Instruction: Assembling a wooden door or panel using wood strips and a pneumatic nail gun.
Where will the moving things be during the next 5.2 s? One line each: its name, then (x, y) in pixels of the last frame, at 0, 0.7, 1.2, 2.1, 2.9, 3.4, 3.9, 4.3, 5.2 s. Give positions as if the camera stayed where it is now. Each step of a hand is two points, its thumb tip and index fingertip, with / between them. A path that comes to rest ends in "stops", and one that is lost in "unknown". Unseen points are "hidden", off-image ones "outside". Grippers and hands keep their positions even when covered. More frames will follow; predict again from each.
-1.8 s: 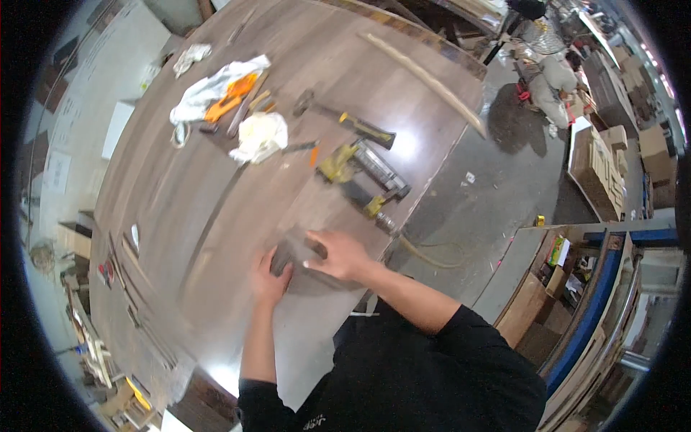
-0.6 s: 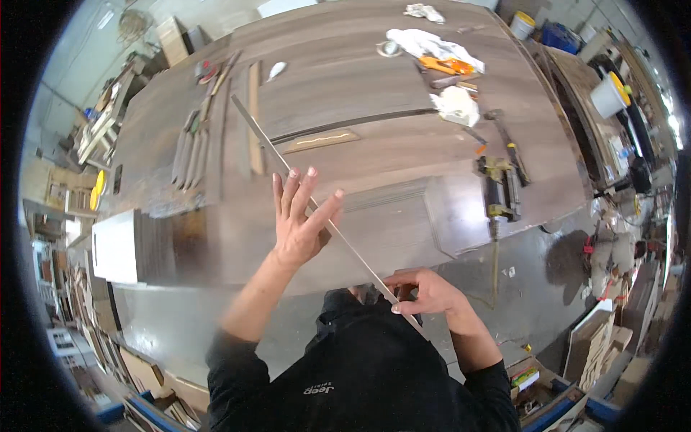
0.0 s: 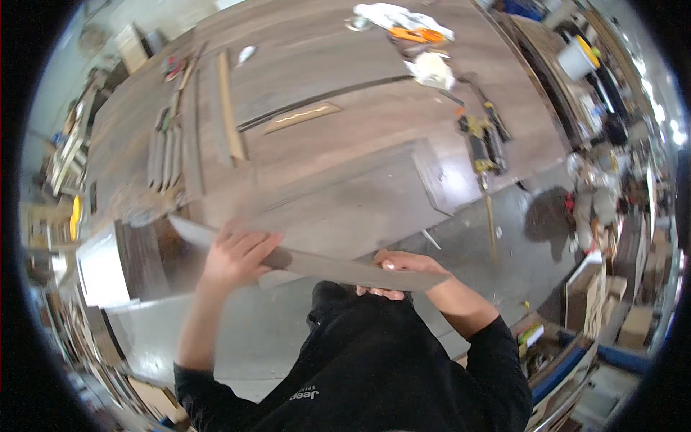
long mitered wood strip: (313, 265) (287, 206) (337, 247) (374, 245) (360, 246) (358, 249) (334, 258) stops
short mitered wood strip: (302, 117) (302, 117) (302, 117) (302, 117) (302, 117) (307, 116) (291, 182) (306, 244) (253, 230)
left hand: (269, 263)/(277, 237) (290, 210)/(284, 199) (307, 243)/(319, 229) (346, 268)/(348, 243) (351, 266)/(352, 241) (361, 265)/(359, 240) (303, 252)/(290, 231) (290, 265)/(284, 243) (276, 252)/(257, 246)
right hand: (385, 263)/(363, 286) (351, 273)/(341, 244) (409, 252)/(389, 264) (429, 222)/(429, 234) (434, 221)/(438, 231) (329, 124)/(328, 101) (326, 185)/(324, 186) (324, 228)/(331, 247) (273, 208)/(260, 196)

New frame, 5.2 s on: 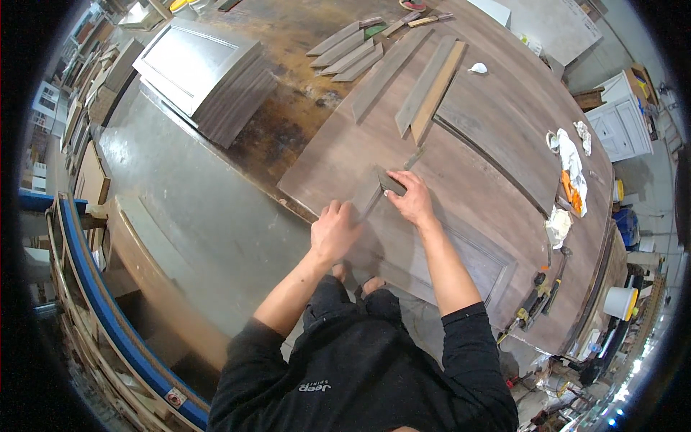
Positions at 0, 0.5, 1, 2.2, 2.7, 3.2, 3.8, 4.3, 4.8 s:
grey-brown wooden door panel: (437, 246) (437, 246) (430, 250) (431, 263) (446, 279) (465, 286) (460, 281) (458, 290) (456, 291)
long mitered wood strip: (405, 279) (405, 279) (415, 283) (424, 300) (453, 321) (468, 329) (462, 326) (461, 346) (460, 346)
short mitered wood strip: (367, 194) (365, 193) (360, 204) (417, 247) (441, 309) hidden hidden hidden hidden
yellow pneumatic nail gun: (534, 305) (534, 305) (534, 305) (534, 305) (534, 305) (534, 305) (507, 351) (438, 340) (438, 339)
left hand: (359, 225)/(347, 203) (360, 222)/(349, 203) (357, 219)/(347, 200) (435, 262)/(453, 250) (464, 310)/(473, 310) (448, 318)/(473, 312) (451, 316)/(472, 311) (457, 310)/(476, 309) (456, 308)/(476, 306)
right hand: (388, 191)/(389, 172) (386, 190)/(387, 170) (440, 219)/(452, 201) (454, 324)/(462, 326) (444, 312)/(456, 322) (496, 328)/(505, 330) (508, 350)/(517, 351) (434, 346)/(445, 333) (434, 346)/(445, 329)

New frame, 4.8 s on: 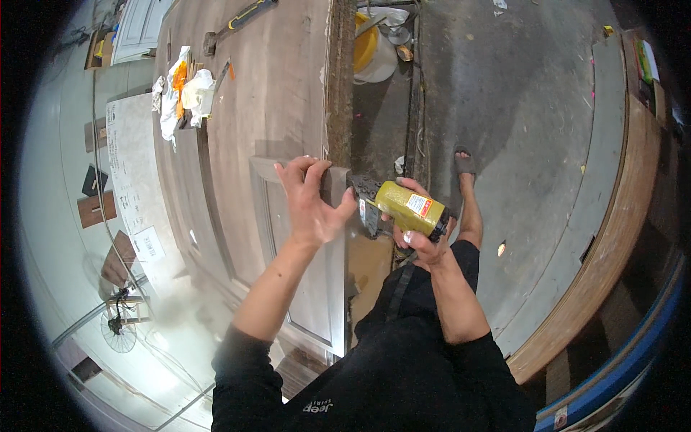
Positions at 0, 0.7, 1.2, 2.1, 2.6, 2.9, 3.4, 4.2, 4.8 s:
grey-brown wooden door panel: (302, 254) (299, 249) (320, 249) (298, 241) (290, 233) (286, 236) (290, 226) (291, 232) (311, 237)
long mitered wood strip: (337, 265) (338, 272) (360, 269) (307, 285) (298, 276) (294, 278) (294, 267) (298, 278) (334, 282)
short mitered wood strip: hidden hidden (300, 341) (223, 264) (211, 246) (209, 247) (219, 225) (212, 244) (240, 271)
yellow pneumatic nail gun: (406, 210) (318, 87) (259, 62) (259, 62) (245, 66) (395, 50) (424, 149) (400, 76) (267, 63)
left hand: (350, 192)/(328, 163) (341, 211)/(305, 182) (322, 323)/(314, 329) (369, 191)/(324, 168) (380, 167)/(342, 153) (378, 173)/(343, 155) (367, 182)/(337, 159) (371, 177)/(334, 157) (419, 256)/(398, 266)
right hand: (407, 236)/(401, 176) (344, 128)/(298, 53) (291, 144)/(264, 121) (303, 75)/(287, 55) (264, 88)/(225, 57) (394, 82)/(382, 33) (434, 165)/(406, 138) (403, 116)/(361, 58) (309, 164)/(294, 150)

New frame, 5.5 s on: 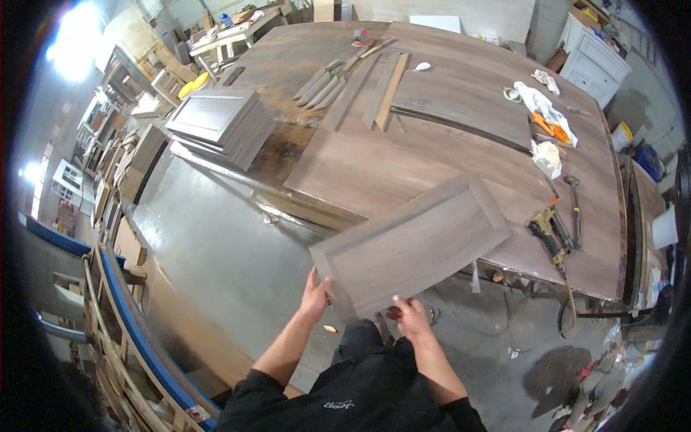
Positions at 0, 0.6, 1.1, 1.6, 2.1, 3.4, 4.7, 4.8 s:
grey-brown wooden door panel: (408, 246) (415, 215) (425, 216) (430, 223) (457, 230) (461, 231) stops
long mitered wood strip: (391, 214) (423, 181) (435, 187) (440, 192) (472, 197) (474, 202) (478, 208) (477, 208)
short mitered wood strip: (489, 205) (498, 233) (493, 247) (488, 248) (497, 240) (496, 236) (500, 234) (501, 232)
yellow pneumatic nail gun: (551, 233) (551, 233) (551, 233) (551, 233) (551, 233) (504, 318) (457, 305) (456, 304)
left hand: (332, 276)/(320, 265) (332, 192)/(323, 181) (329, 205)/(326, 186) (460, 246)/(479, 239) (486, 264)/(493, 262) (474, 272)/(493, 263) stops
right hand: (402, 295)/(401, 290) (509, 252)/(515, 249) (478, 280)/(493, 260) (464, 275)/(479, 287) (467, 268)/(485, 280) (500, 314)/(513, 309) (447, 303)/(464, 298) (445, 302)/(463, 298)

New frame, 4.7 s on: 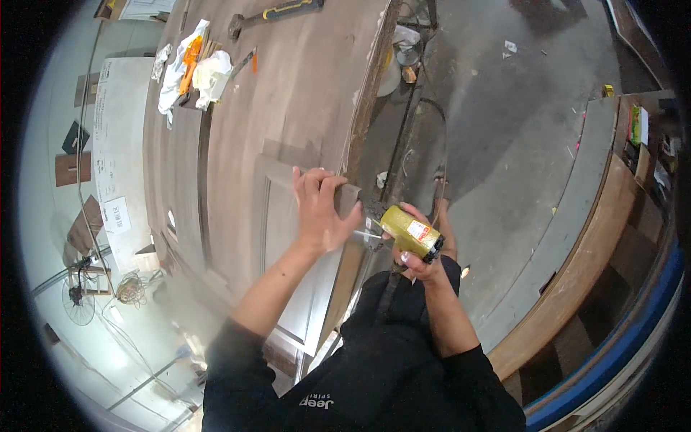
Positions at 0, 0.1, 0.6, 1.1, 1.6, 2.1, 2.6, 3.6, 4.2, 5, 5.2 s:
grey-brown wooden door panel: (300, 248) (298, 250) (297, 250) (297, 251) (310, 240) (303, 256) (311, 232) (282, 235) (286, 230) stops
long mitered wood strip: (258, 238) (257, 239) (257, 238) (257, 239) (267, 230) (272, 238) (291, 192) (269, 197) (274, 194) stops
short mitered wood strip: (297, 175) (293, 175) (293, 174) (293, 173) (331, 170) (338, 169) (396, 198) (373, 227) stops
yellow pneumatic nail gun: (407, 232) (406, 232) (403, 233) (413, 231) (336, 90) (297, 56) (297, 56) (302, 17) (418, 151) (412, 166) (414, 166)
left hand: (354, 206)/(340, 179) (353, 206)/(340, 179) (352, 207)/(339, 180) (355, 204)/(341, 178) (290, 284)/(263, 280) (283, 310)/(275, 312) (266, 228)/(244, 225) (368, 181)/(342, 164) (362, 190)/(340, 166) unknown
right hand: (398, 255)/(405, 202) (398, 256)/(405, 203) (396, 258)/(399, 204) (401, 256)/(411, 201) (350, 110)/(309, 62) (329, 174)/(315, 142) (393, 176)/(394, 149) (303, 47)/outside (430, 166)/(405, 136) (421, 185)/(396, 154) (422, 185)/(399, 154)

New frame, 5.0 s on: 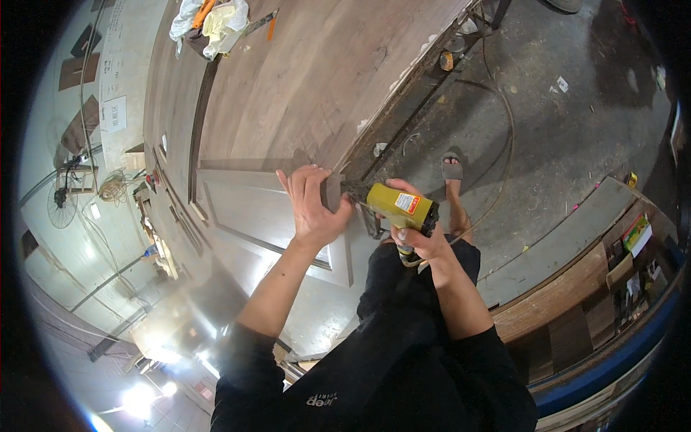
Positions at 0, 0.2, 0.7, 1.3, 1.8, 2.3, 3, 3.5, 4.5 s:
grey-brown wooden door panel: (268, 219) (269, 220) (262, 219) (292, 186) (286, 186) (223, 228) (265, 209) (265, 208) (321, 196)
long mitered wood strip: (264, 180) (264, 180) (257, 178) (276, 141) (259, 152) (213, 222) (291, 231) (292, 232) (300, 210)
short mitered wood strip: (342, 241) (342, 242) (345, 235) (400, 187) (386, 184) (217, 185) (288, 155) (291, 150) (401, 281)
yellow pneumatic nail gun: (397, 207) (398, 210) (324, 85) (305, 43) stops
right hand: (396, 232)/(391, 178) (397, 232)/(393, 182) (347, 119)/(310, 39) (399, 131)/(400, 95) (384, 129)/(394, 100) (256, 93)/(278, 68) (368, 153)/(346, 126) (365, 165)/(339, 141) (433, 254)/(427, 249)

